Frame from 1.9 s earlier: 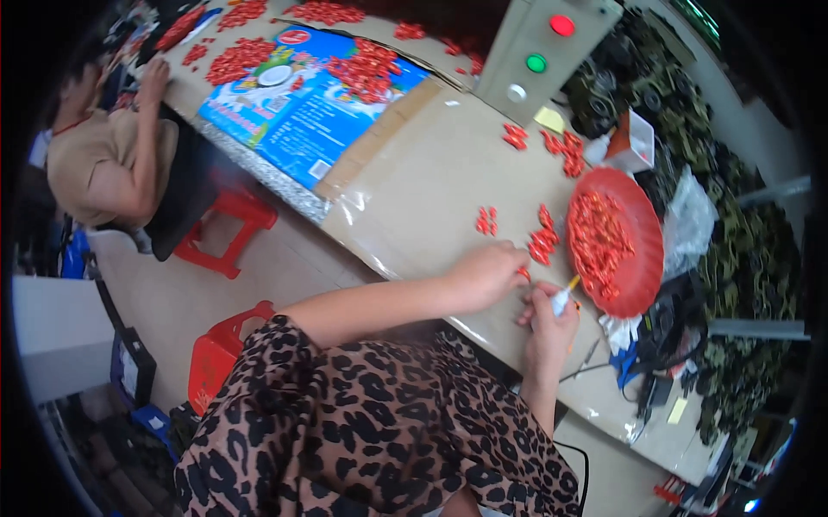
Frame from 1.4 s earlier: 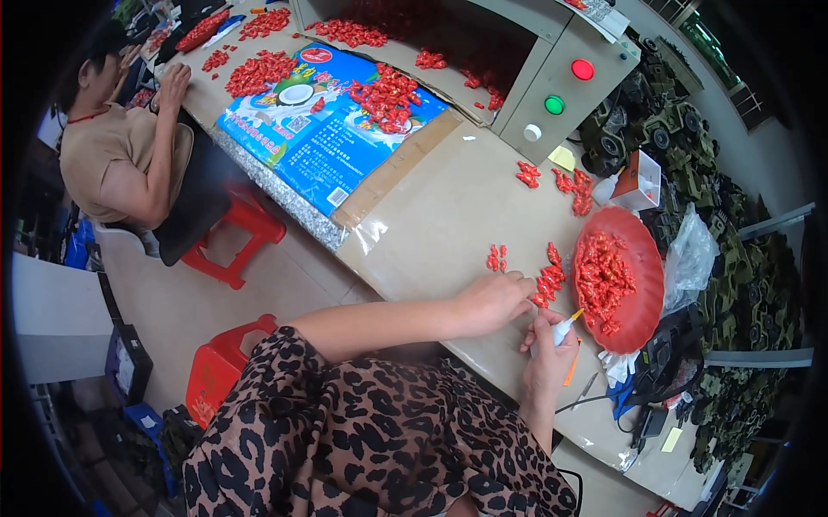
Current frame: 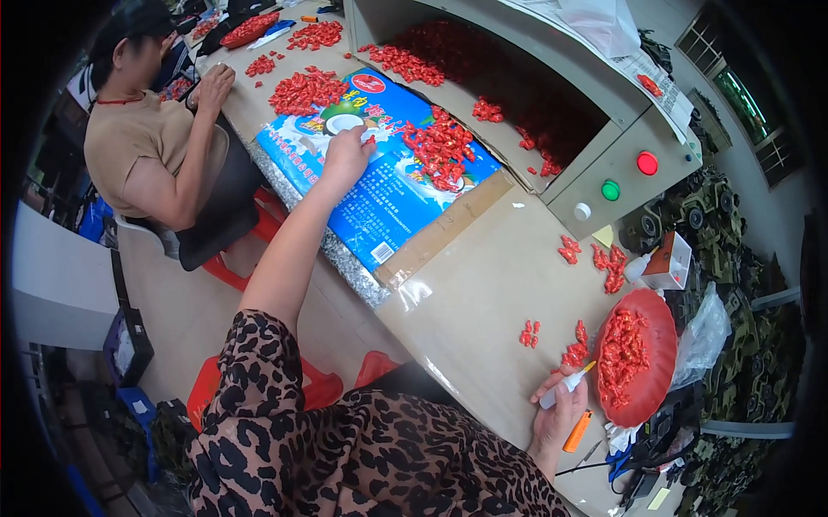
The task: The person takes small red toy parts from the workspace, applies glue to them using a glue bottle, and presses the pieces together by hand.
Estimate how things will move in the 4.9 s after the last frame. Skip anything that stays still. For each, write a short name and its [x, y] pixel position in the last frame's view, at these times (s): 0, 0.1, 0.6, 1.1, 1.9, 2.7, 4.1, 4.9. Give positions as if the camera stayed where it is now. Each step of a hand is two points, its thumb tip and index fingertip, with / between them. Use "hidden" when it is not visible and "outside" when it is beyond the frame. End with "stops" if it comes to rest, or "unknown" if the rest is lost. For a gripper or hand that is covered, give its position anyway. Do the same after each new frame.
left hand: [367, 144]/[367, 133] [374, 147]/[373, 133] [428, 129]/[420, 117] [468, 155]/[455, 130] [543, 118]/[540, 112] [510, 95]/[505, 88] [547, 179]/[542, 173] [544, 207]/[547, 201]

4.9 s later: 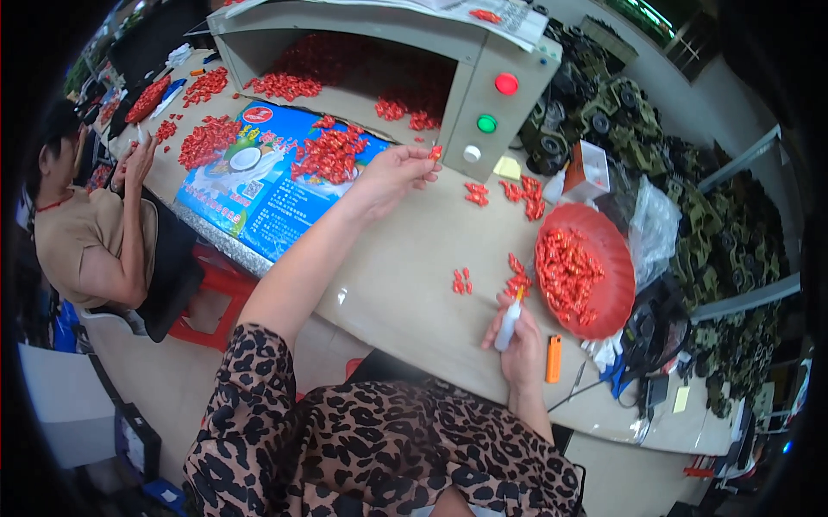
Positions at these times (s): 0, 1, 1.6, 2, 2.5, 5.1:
small red toy figure: [435, 154] [480, 325] [464, 307] stops
left hand: [431, 164]/[434, 159] [481, 336]/[484, 322] [467, 318]/[470, 302] stops
right hand: [514, 320]/[505, 300] [525, 321]/[511, 311] [527, 327]/[529, 314] [521, 336]/[528, 322] [516, 337]/[522, 325] unknown

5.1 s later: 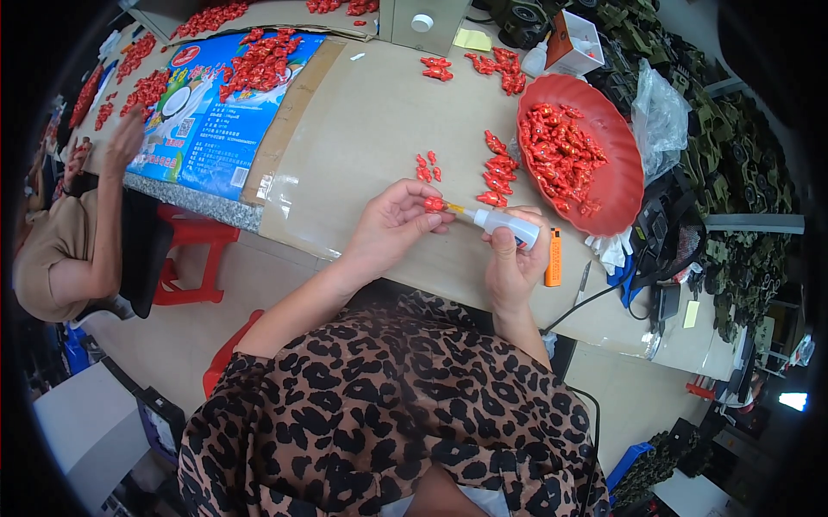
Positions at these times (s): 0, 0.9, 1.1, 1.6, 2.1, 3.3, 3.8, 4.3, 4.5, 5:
white glue bottle with yellow nozzle: hidden [515, 218] [510, 221] [503, 224] [503, 224] [512, 220] [506, 221] [509, 222] [523, 211] [487, 195]
small red toy figure: [433, 204] [432, 210] [429, 214] [430, 215] [428, 213] [434, 200] [432, 198] [433, 198] [427, 195] [405, 210]
left hand: [440, 217]/[440, 197] [425, 197]/[439, 206] [426, 196]/[438, 211] [426, 197]/[439, 214] [423, 193]/[438, 212] [422, 201]/[436, 188] [421, 204]/[433, 188] [421, 204]/[433, 189] [411, 201]/[425, 184] [386, 203]/[410, 198]

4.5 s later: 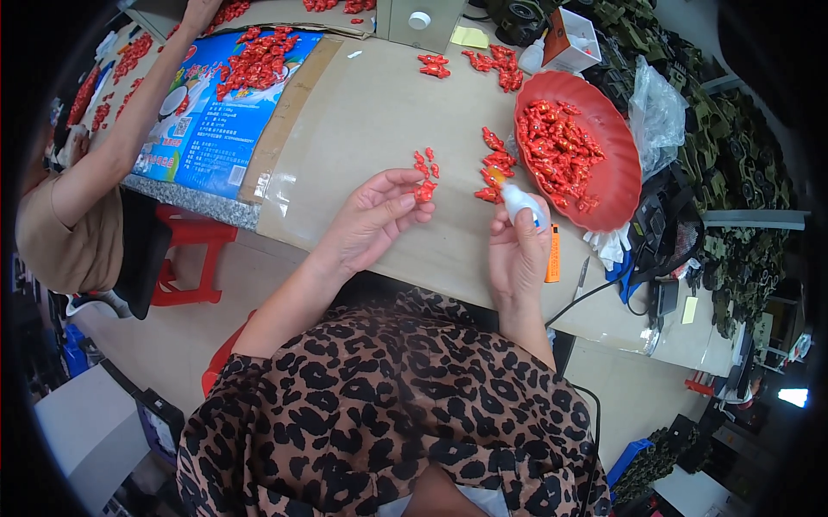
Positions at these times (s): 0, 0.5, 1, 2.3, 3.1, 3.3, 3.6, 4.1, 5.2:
white glue bottle with yellow nozzle: [521, 207] [485, 191] [468, 172] [487, 239] [483, 234] [482, 239] [480, 243] stops
small red toy figure: [424, 191] [403, 207] [405, 211] [436, 229] [432, 227] [433, 229] [430, 231] [430, 234] [427, 226]
tiny red toy part: [435, 169] [435, 169] hidden [445, 235] [440, 234] [440, 237] [437, 240] [438, 240] [434, 233]
left hand: [409, 198]/[422, 180] [383, 200]/[408, 195] [385, 198]/[414, 199] [424, 224]/[443, 219] [423, 226]/[440, 217] [427, 230]/[441, 221] [427, 233]/[440, 226] [427, 238]/[440, 229] [428, 235]/[442, 220]
right hand: [522, 214]/[524, 198] [473, 195]/[483, 178] [452, 174]/[462, 172] [454, 236]/[454, 234] [450, 230]/[447, 229] [449, 235]/[447, 233] [446, 239]/[446, 239] [444, 243]/[446, 242] [443, 236]/[442, 236]

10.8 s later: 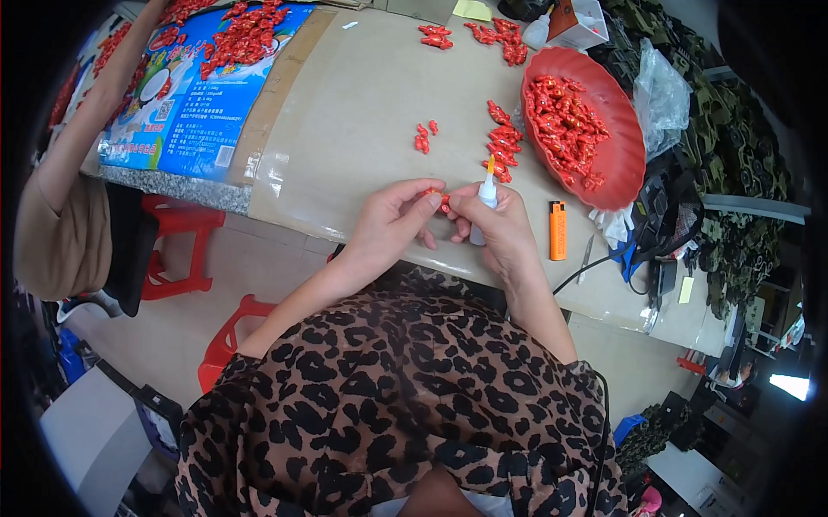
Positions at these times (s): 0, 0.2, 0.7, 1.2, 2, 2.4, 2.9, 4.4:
white glue bottle with yellow nozzle: [485, 199] [483, 200] [483, 199] [491, 216] [488, 222] [487, 232] [488, 235] [529, 225]
small red toy figure: [439, 199] [433, 199] [433, 195] [441, 203] [439, 208] [447, 211] [454, 212] [499, 165]
left hand: [436, 201]/[448, 188] [437, 208]/[448, 192] [435, 203]/[448, 191] [428, 192]/[452, 198] [432, 201]/[453, 193] [446, 192]/[462, 205] [458, 192]/[469, 212] [497, 175]/[488, 176]
right hand: [457, 201]/[454, 202] [455, 203]/[452, 202] [455, 200]/[452, 199] [460, 209]/[462, 210] [457, 217]/[457, 212] [458, 228]/[461, 232] [464, 228]/[465, 233] [511, 213]/[513, 214]

